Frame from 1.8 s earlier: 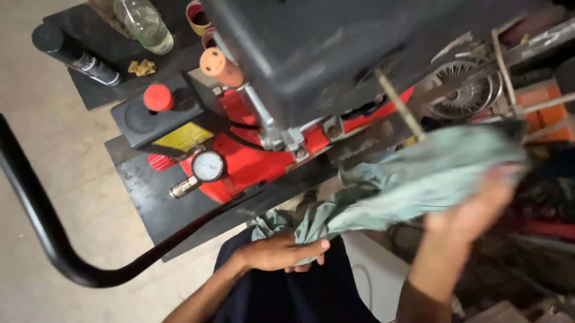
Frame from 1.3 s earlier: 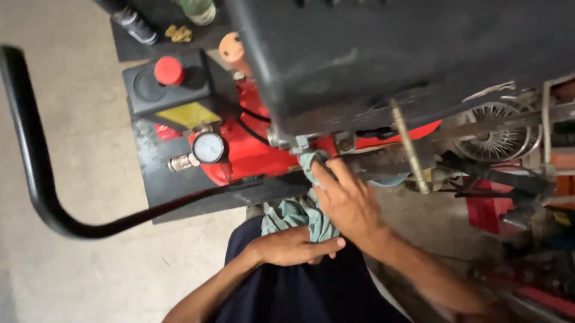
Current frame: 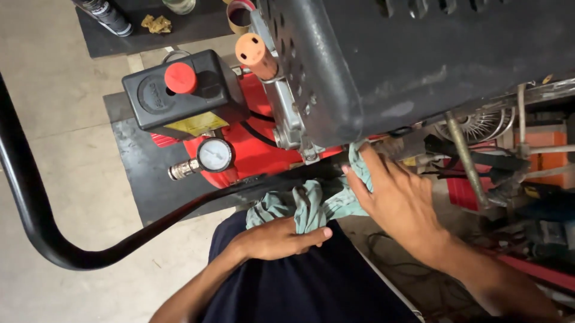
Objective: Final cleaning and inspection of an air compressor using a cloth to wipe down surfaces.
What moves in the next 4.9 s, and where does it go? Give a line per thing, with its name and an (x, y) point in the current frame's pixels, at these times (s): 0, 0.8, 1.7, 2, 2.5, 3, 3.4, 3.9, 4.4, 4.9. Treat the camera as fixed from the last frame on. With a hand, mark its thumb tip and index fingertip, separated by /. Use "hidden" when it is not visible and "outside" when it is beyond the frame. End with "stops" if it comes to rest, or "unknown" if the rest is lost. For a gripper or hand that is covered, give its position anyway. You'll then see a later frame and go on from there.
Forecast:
pale green cloth: (313, 202) (307, 215) (361, 171) (305, 195) (326, 160) (399, 156) (319, 174) (403, 180) (395, 172) (319, 204)
left hand: (328, 234)/(317, 253) (338, 246)/(323, 262) (372, 261)/(349, 269) (341, 203)/(320, 173) (394, 261)/(378, 241) (399, 261)/(384, 239) (383, 255)/(370, 234) (377, 247)/(352, 249) (372, 247)/(353, 250) (292, 218)/(278, 233)
right hand: (350, 173)/(362, 150) (316, 179)/(314, 153) (372, 174)/(381, 165) (345, 200)/(346, 162) (358, 192)/(364, 156) (405, 151)/(434, 109) (358, 185)/(375, 144) (493, 95)/(506, 105) (440, 113)/(447, 122) (319, 206)/(329, 221)

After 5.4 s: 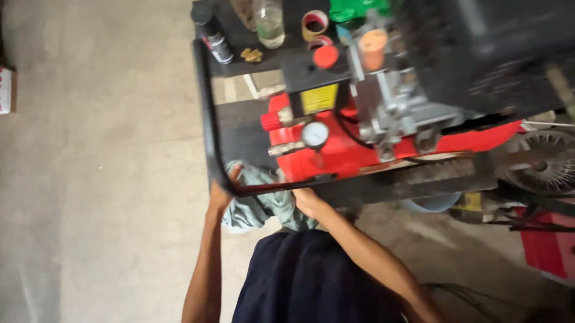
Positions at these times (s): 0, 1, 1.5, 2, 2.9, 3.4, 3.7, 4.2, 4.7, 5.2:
pale green cloth: (262, 205) (285, 203) (285, 203) (285, 203) (285, 203) (285, 203) (285, 203) (285, 203) (285, 203) (250, 193)
torn sticker scrap: outside outside outside outside (554, 102) (450, 175) (349, 210) hidden hidden hidden
left hand: (242, 170)/(239, 173) (243, 163)/(225, 156) (258, 161)/(239, 164) (248, 162)/(234, 163) (243, 169)/(236, 162) (302, 183)/(294, 177) (345, 205)/(348, 210) (258, 188)/(261, 186) (266, 197)/(265, 196) (227, 169)/(233, 162)
right hand: (280, 176)/(280, 184) outside outside outside (565, 91)/(569, 127) (462, 184)/(465, 169) (356, 212)/(356, 201) (289, 217)/(286, 199) (275, 208)/(271, 196) (297, 196)/(298, 196)

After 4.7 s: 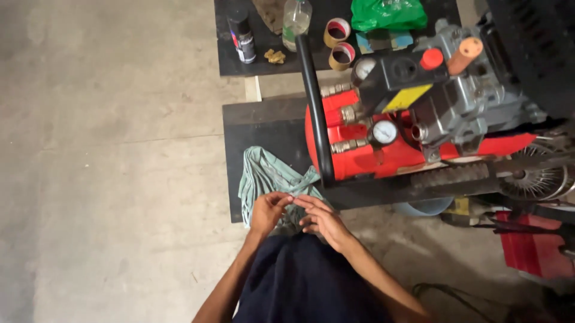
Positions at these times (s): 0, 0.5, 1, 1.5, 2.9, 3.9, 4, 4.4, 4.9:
pale green cloth: (274, 179) (279, 194) (269, 186) (269, 181) (318, 228) (283, 226) (280, 226) (268, 226) (311, 240)
clear plastic bottle: (296, 25) (296, 25) (296, 25) (300, 31) (304, 250) (291, 190) stops
green bottle cap: outside outside outside hidden (305, 248) (276, 147) (276, 154) (268, 161) (267, 158)
left hand: (293, 198)/(291, 197) (257, 169)/(262, 162) (274, 80)/(274, 74) (306, 19)/(300, 0) (306, 267)/(307, 230) (284, 145)/(273, 145) (281, 155)/(274, 147) (271, 168)/(266, 156) (276, 236)/(275, 221)
right hand: (306, 209)/(299, 197) (320, 197)/(320, 198) (285, 179)/(292, 175) (301, 196)/(293, 197) (289, 273)/(310, 229) (274, 194)/(303, 175) (274, 194)/(303, 174) (271, 213)/(313, 176) (330, 239)/(329, 230)

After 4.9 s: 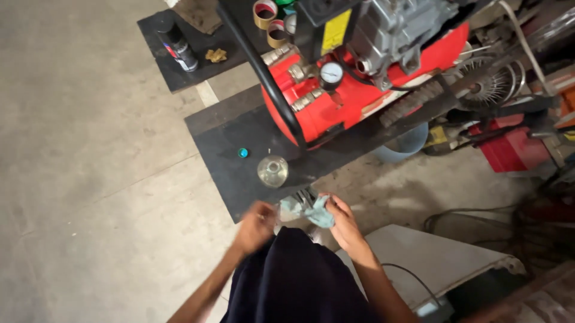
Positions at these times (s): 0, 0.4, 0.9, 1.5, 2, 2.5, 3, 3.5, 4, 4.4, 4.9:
pale green cloth: (310, 208) (351, 226) (277, 230) (248, 208) (240, 203) (235, 205) (238, 202) (265, 221) (315, 219) (401, 178) (511, 107)
clear plastic bottle: (272, 170) (272, 170) (272, 170) (279, 190) (277, 187) (269, 185) (263, 166) (265, 159) stops
left hand: (276, 216)/(270, 203) (351, 248)/(347, 245) (249, 211)/(265, 209) (252, 184)/(249, 176) (247, 173)/(247, 167) (243, 173)/(243, 166) (233, 176)/(234, 170) (269, 217)/(271, 211) (336, 220)/(338, 214) (412, 165)/(408, 165) (496, 80)/(498, 93)
right hand: (326, 200)/(322, 193) (364, 210)/(363, 202) (281, 207)/(301, 165) (277, 209)/(275, 167) (275, 209)/(282, 160) (267, 207)/(270, 163) (252, 181)/(269, 147) (325, 219)/(340, 221) (343, 224)/(336, 224) (398, 183)/(394, 180) (521, 92)/(507, 86)

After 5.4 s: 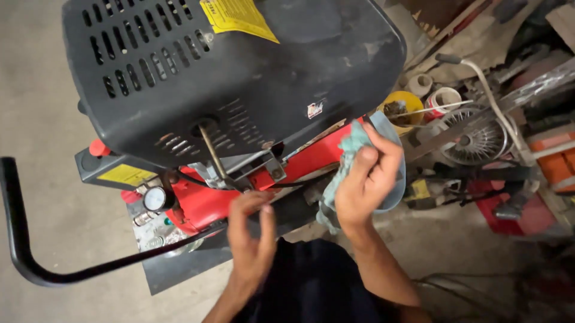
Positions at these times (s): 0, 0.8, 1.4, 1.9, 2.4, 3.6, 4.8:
pale green cloth: (341, 175) (310, 170) (312, 149) (309, 149) (306, 176) (309, 180) (312, 177)
left hand: (265, 207)/(264, 200) (218, 174)/(180, 166) (219, 172)/(180, 163) (220, 174)/(181, 167) stops
right hand: (370, 149)/(371, 133) (333, 110)/(338, 111) (307, 119)/(313, 122) (317, 133)/(313, 129) (316, 119)/(321, 121) (320, 115)/(328, 115) (337, 115)/(331, 116)

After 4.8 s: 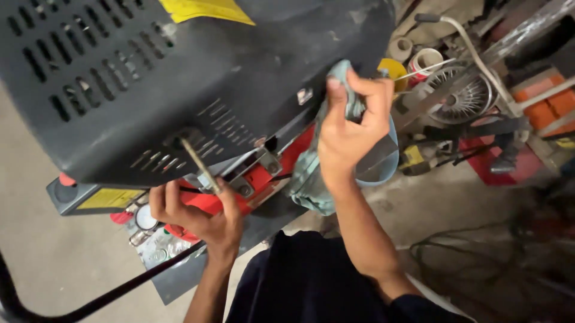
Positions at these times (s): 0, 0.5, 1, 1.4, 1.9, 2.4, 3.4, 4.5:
pale green cloth: (314, 166) (304, 172) (304, 188) (307, 176) (305, 167) (343, 184) (323, 219) (310, 163)
left hand: (216, 178)/(170, 178) (218, 181)/(172, 178) (220, 178)/(176, 176) (223, 177)/(180, 174) (217, 188)/(174, 185) (343, 184)/(331, 166) (326, 177)/(327, 168) (254, 198)/(257, 194)
right hand: (332, 95)/(326, 97) (327, 99)/(319, 100) (312, 101)/(299, 107) (333, 97)/(316, 106) (316, 110)/(325, 114) (355, 159)/(355, 152) (362, 216)/(359, 186) (324, 88)/(332, 95)

